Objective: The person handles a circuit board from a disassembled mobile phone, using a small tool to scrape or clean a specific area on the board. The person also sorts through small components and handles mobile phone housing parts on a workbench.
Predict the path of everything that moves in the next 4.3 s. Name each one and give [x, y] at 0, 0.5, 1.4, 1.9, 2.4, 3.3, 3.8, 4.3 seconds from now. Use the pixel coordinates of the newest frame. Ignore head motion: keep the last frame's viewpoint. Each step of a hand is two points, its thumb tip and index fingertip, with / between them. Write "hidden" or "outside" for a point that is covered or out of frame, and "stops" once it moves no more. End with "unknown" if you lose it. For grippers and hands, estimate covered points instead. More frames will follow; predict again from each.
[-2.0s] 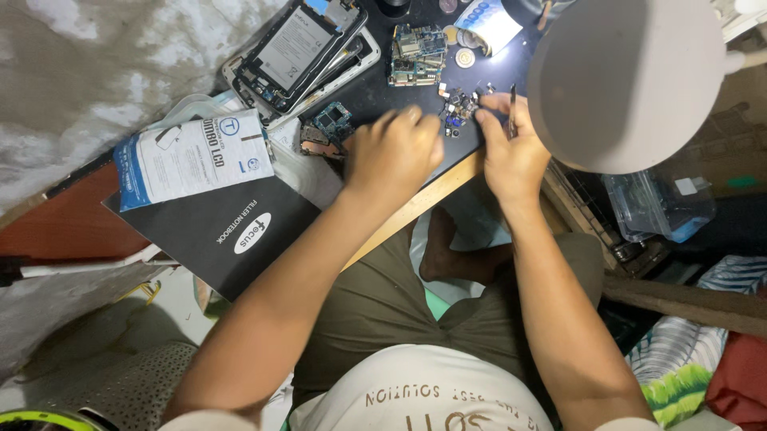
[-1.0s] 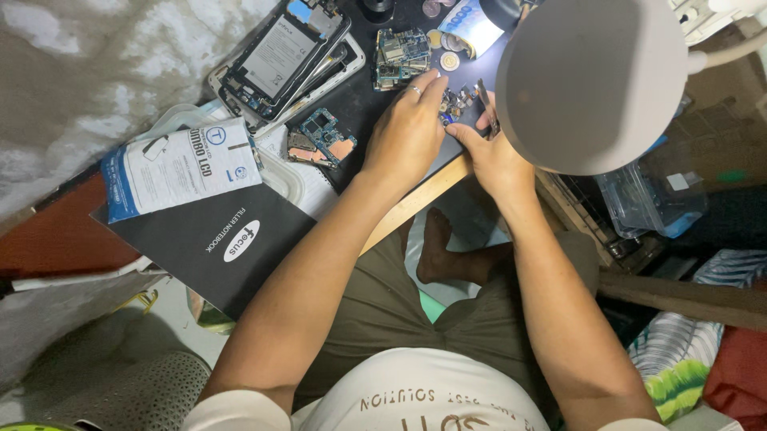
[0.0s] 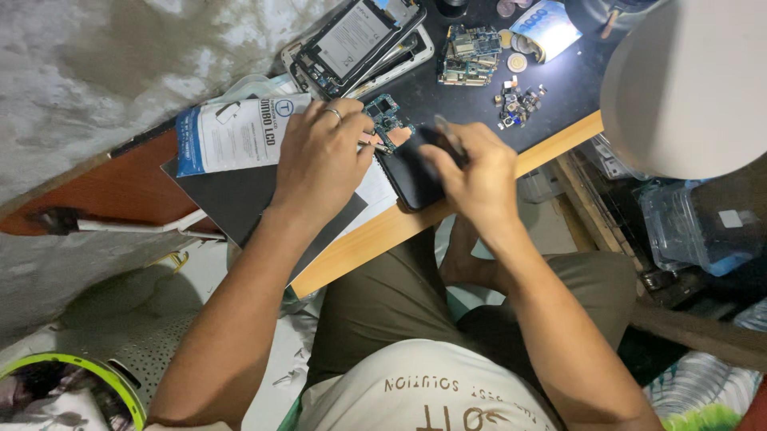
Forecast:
blue circuit board with copper patch: [388, 121] [400, 129] [465, 158] [465, 160] [466, 159] [469, 162] [466, 150] [462, 148]
metal tweezers: [452, 139] [462, 137] [523, 158] [524, 156] [541, 195] [516, 222] [529, 182] [523, 170]
left hand: [374, 141]/[367, 133] [378, 159]/[373, 138] [452, 175]/[454, 133] [454, 180]/[448, 138] [455, 180]/[449, 139] [461, 182]/[448, 147] [452, 169]/[444, 144] [451, 170]/[441, 132]
right hand: [426, 149]/[443, 129] [431, 140]/[430, 134] [491, 150]/[492, 137] [491, 152]/[490, 137] [584, 167]/[535, 167] [496, 180]/[494, 162] [495, 146]/[500, 136] [490, 141]/[491, 132]

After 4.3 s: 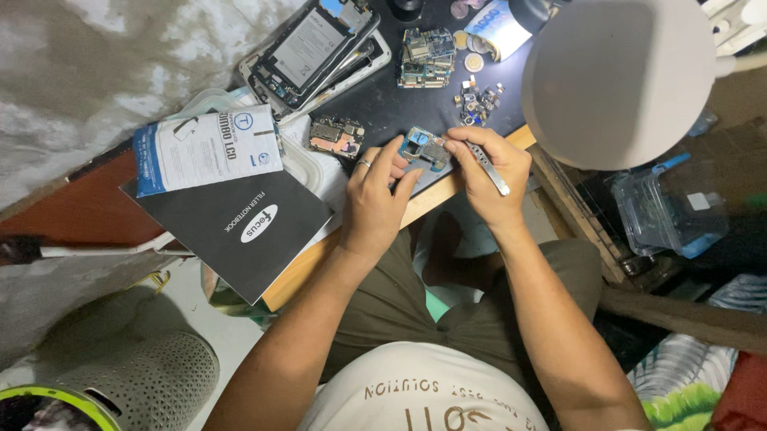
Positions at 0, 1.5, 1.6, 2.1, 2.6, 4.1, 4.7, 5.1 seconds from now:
blue circuit board with copper patch: [425, 150] [425, 148] [425, 148] [424, 147] [416, 159] [406, 158] stops
metal tweezers: [485, 168] [487, 167] [487, 167] [488, 168] [461, 193] [461, 197] stops
left hand: [417, 173]/[402, 136] [415, 175]/[399, 136] [415, 175]/[399, 136] [419, 175]/[399, 134] [418, 178]/[399, 154] [410, 186]/[415, 163] stops
right hand: [452, 142]/[452, 132] [456, 149]/[456, 133] [456, 149]/[455, 132] [455, 147]/[454, 130] [441, 161]/[439, 151] [443, 181]/[442, 175] stops

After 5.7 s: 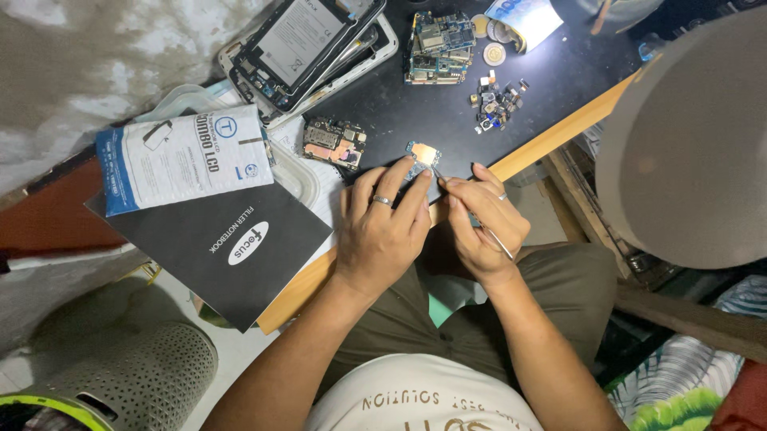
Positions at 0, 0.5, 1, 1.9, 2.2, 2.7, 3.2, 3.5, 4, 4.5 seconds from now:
left hand: [421, 198]/[427, 173] [419, 200]/[403, 152] [417, 200]/[393, 149] [417, 201]/[397, 153] stops

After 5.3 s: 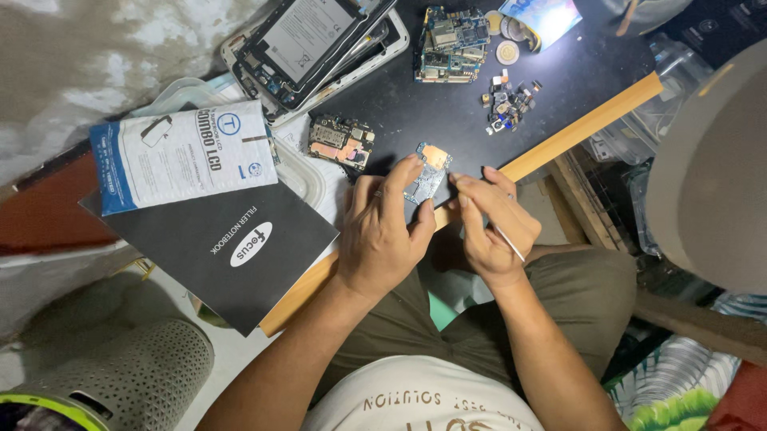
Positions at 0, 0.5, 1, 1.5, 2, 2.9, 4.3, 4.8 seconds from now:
metal tweezers: [489, 219] [490, 219] [488, 219] [497, 203] [492, 213] [486, 215] [483, 211] [518, 210]
left hand: [426, 202]/[411, 155] [427, 203]/[412, 156] [428, 201]/[415, 156] [427, 202]/[415, 157] [427, 201]/[415, 157] [426, 203]/[413, 159] [426, 203]/[413, 157] [441, 208]/[413, 157]
right hand: [468, 191]/[462, 183] [467, 195]/[462, 187] [467, 194]/[462, 186] [473, 184]/[469, 173] [467, 186]/[466, 178] [461, 195]/[458, 187] [459, 190]/[456, 184] [480, 185]/[476, 174]

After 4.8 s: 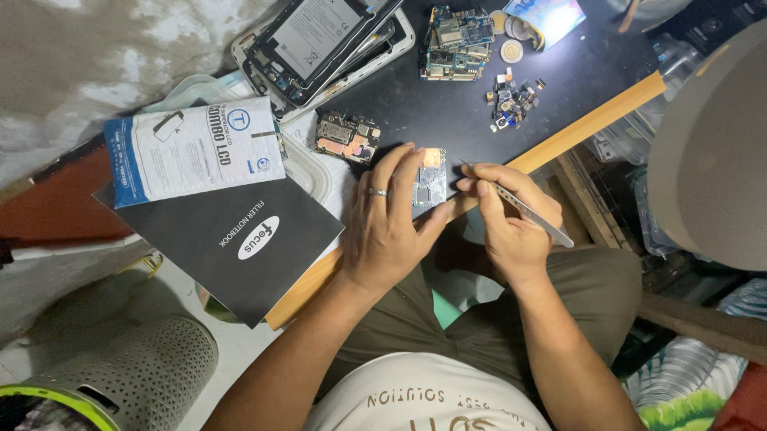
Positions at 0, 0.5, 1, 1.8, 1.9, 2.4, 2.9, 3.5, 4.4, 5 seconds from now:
metal tweezers: [520, 206] [514, 191] [485, 218] [491, 214] [493, 213] [492, 213] [496, 214] [490, 211] [494, 210] [502, 200]
left hand: [444, 204]/[417, 153] [441, 207]/[440, 176] [440, 206]/[439, 178] stops
right hand: [482, 181]/[478, 170] [473, 168]/[473, 162] [454, 186]/[459, 178] [457, 186]/[463, 179] [459, 185]/[463, 177] [462, 185]/[464, 177] [461, 187]/[464, 179] [461, 180]/[461, 173] stops

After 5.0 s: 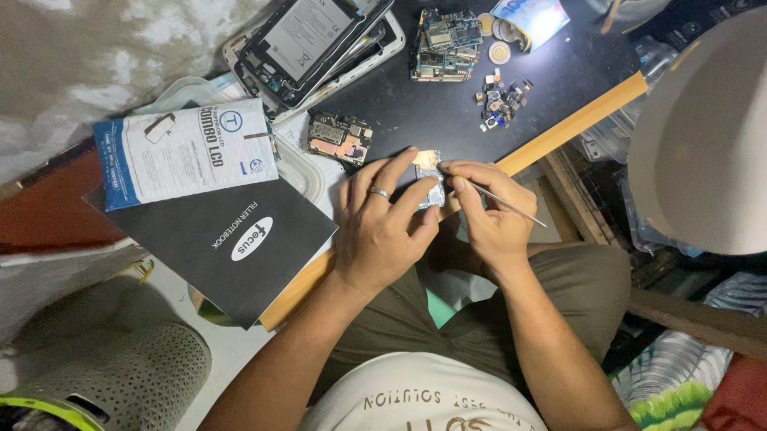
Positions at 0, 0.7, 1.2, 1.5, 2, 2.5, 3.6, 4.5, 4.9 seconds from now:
metal tweezers: [494, 198] [464, 202] [467, 204] [480, 204] [473, 206] [475, 210] [473, 208] [479, 208] [482, 203]
right hand: [458, 178]/[453, 169] [437, 185]/[440, 177] [440, 187]/[441, 177] [449, 182]/[450, 175] [446, 185]/[447, 180] [446, 185]/[448, 180] [448, 186]/[449, 181] [450, 184]/[452, 180] [455, 182]/[454, 176]

